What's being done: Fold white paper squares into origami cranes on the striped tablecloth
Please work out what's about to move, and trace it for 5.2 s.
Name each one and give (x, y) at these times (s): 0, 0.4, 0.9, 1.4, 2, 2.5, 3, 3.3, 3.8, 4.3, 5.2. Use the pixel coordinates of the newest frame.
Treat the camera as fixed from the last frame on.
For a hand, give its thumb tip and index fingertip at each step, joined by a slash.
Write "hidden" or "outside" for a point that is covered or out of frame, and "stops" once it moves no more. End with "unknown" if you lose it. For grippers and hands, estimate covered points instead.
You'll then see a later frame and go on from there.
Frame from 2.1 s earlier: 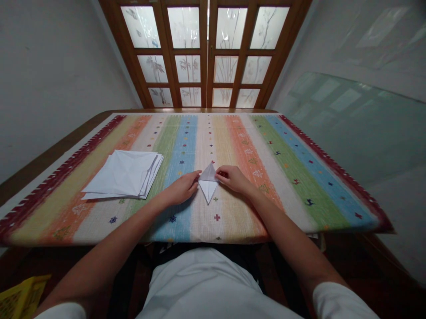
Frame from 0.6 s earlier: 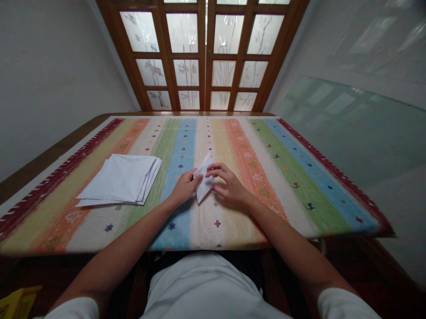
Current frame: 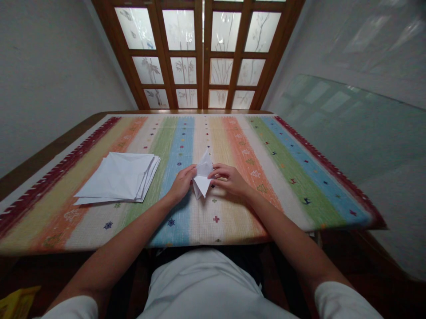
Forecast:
white origami crane: (203, 175) (209, 176) (209, 171) (208, 176) (208, 177) (207, 182) (207, 183) (208, 183) (210, 183) (213, 189) (215, 172)
left hand: (198, 169)/(203, 170) (205, 175)/(203, 163) (204, 178)/(204, 172) (204, 186)/(206, 186) (200, 180)/(203, 180) (200, 182)/(204, 183) (198, 183)/(202, 181) (199, 183)/(203, 185) (202, 186)/(210, 189) (203, 187)/(210, 190) (201, 178)/(204, 175)
right hand: (209, 182)/(208, 181) (214, 169)/(216, 165) (218, 174)/(210, 172) (213, 187)/(210, 184) (211, 175)/(204, 172) (214, 182)/(211, 183) (214, 182)/(210, 178) (214, 182)/(212, 182) (214, 183)/(211, 182) (212, 185)/(210, 185) (224, 159)/(211, 168)

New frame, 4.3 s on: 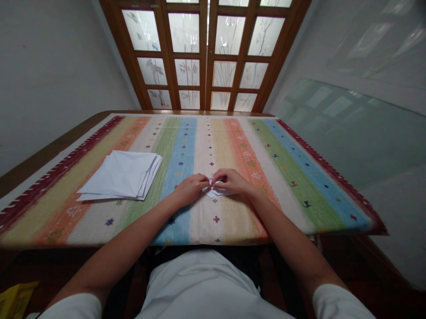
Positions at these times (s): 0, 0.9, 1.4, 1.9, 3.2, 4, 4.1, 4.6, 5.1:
white origami crane: (213, 190) (215, 173) (207, 182) (207, 187) (206, 183) (210, 186) stops
left hand: (203, 188)/(211, 191) (202, 179)/(205, 176) (204, 188)/(205, 175) (201, 186)/(202, 182) (201, 186)/(202, 186) (203, 187)/(209, 189) (203, 187)/(209, 188) (207, 185)/(207, 187) (206, 184)/(208, 182)
right hand: (213, 186)/(211, 186) (225, 160)/(212, 169) (215, 177)/(212, 179) (211, 187)/(210, 188) (212, 186)/(207, 185) (213, 190)/(211, 187) (213, 189)/(210, 186) (212, 182)/(210, 186) (216, 184)/(211, 183)

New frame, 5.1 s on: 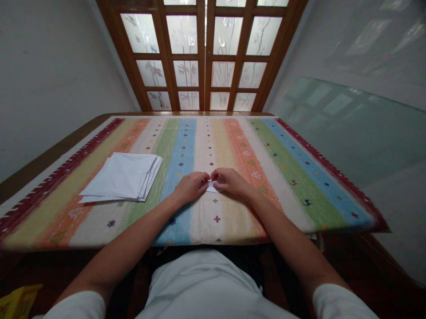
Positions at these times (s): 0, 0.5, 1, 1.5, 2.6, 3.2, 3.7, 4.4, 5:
white origami crane: (211, 187) (212, 172) (207, 173) (208, 172) (208, 174) (207, 176) (209, 170) stops
left hand: (206, 185)/(208, 182) (206, 177)/(205, 177) (209, 176)/(203, 171) (208, 173)/(205, 174) (204, 173)/(203, 172) (206, 173)/(199, 173) (206, 172)/(208, 170) (205, 173)/(204, 164) (207, 175)/(204, 174)
right hand: (216, 184)/(212, 183) (222, 163)/(225, 162) (209, 174)/(210, 175) (210, 174)/(218, 169) (212, 176)/(208, 171) (210, 174)/(212, 167) (208, 177)/(207, 176) (209, 176)/(210, 176) (208, 178)/(212, 169)

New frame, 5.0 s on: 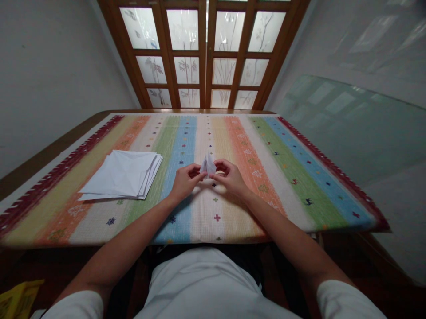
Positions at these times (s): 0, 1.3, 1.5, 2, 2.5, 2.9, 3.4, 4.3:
white origami crane: (208, 166) (206, 167) (207, 166) (209, 166) (205, 166) (209, 172) (208, 174) (206, 174)
left hand: (207, 173)/(205, 173) (207, 172)/(201, 167) (206, 173)/(197, 166) (208, 174)/(207, 171) (208, 175)/(207, 171) (208, 179)/(209, 172) (213, 182)/(209, 174) (209, 180)/(205, 176)
right hand: (208, 176)/(213, 168) (210, 172)/(211, 171) (211, 171)/(214, 167) (211, 171)/(219, 168) (208, 176)/(209, 172) (213, 167)/(213, 164) (211, 170)/(212, 170) (210, 170)/(217, 171)

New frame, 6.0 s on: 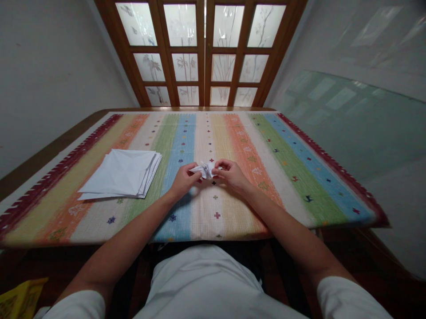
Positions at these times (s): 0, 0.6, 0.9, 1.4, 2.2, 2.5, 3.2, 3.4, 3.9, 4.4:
white origami crane: (205, 170) (206, 168) (209, 168) (208, 171) (212, 173) (211, 173) (212, 165) (212, 163) (265, 142) (279, 147)
left hand: (202, 173)/(200, 175) (203, 174)/(197, 164) (204, 169)/(202, 170) (205, 171)/(200, 169) (210, 179)/(208, 175) (211, 181)/(207, 174) (203, 169)/(200, 165) (201, 166)/(199, 162) (179, 161)/(180, 157) (153, 165)/(150, 156)
right hand: (211, 171)/(215, 169) (214, 166)/(214, 165) (215, 164)/(214, 164) (214, 166)/(212, 165) (215, 166)/(214, 167) (216, 166)/(214, 166) (223, 161)/(221, 159) (224, 160)/(223, 158) (267, 142)/(268, 142) (274, 150)/(284, 146)

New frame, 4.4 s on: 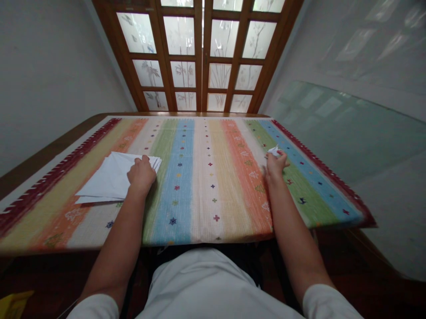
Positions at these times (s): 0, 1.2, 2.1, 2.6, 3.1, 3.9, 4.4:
white paper square: (118, 175) (202, 174) (203, 174) (204, 173) (214, 168) (207, 170) (203, 169)
loose white paper sheets: hidden (172, 165) (168, 162) (131, 172) stops
left hand: (151, 169)/(148, 160) (162, 168)/(154, 157) (139, 161)/(142, 149) (118, 158)/(115, 150) (196, 186)/(201, 168) (183, 168)/(185, 161) (205, 187)/(205, 181)
right hand: (269, 154)/(278, 150) (224, 173)/(217, 175) (223, 173)/(218, 175) (226, 174)/(221, 173) (231, 168)/(229, 166) (230, 179)/(221, 175) (221, 177)/(219, 178)

